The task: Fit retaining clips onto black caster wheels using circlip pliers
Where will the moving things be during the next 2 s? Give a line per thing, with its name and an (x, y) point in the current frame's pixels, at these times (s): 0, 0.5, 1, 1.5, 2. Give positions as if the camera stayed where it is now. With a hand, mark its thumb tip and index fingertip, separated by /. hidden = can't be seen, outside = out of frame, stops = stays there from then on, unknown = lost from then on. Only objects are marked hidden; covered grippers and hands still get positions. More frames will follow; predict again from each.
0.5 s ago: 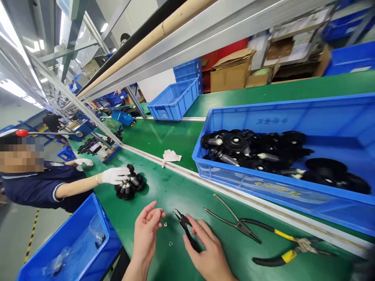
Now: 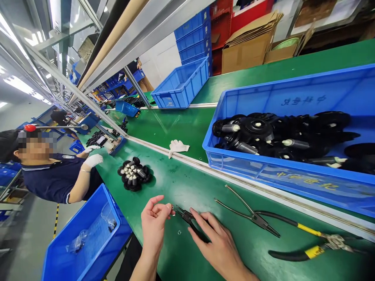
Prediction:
left hand: (171, 202)/(164, 197) (171, 203)/(162, 201) (171, 204)/(160, 204) (172, 205)/(161, 206) (144, 177)/(142, 173)

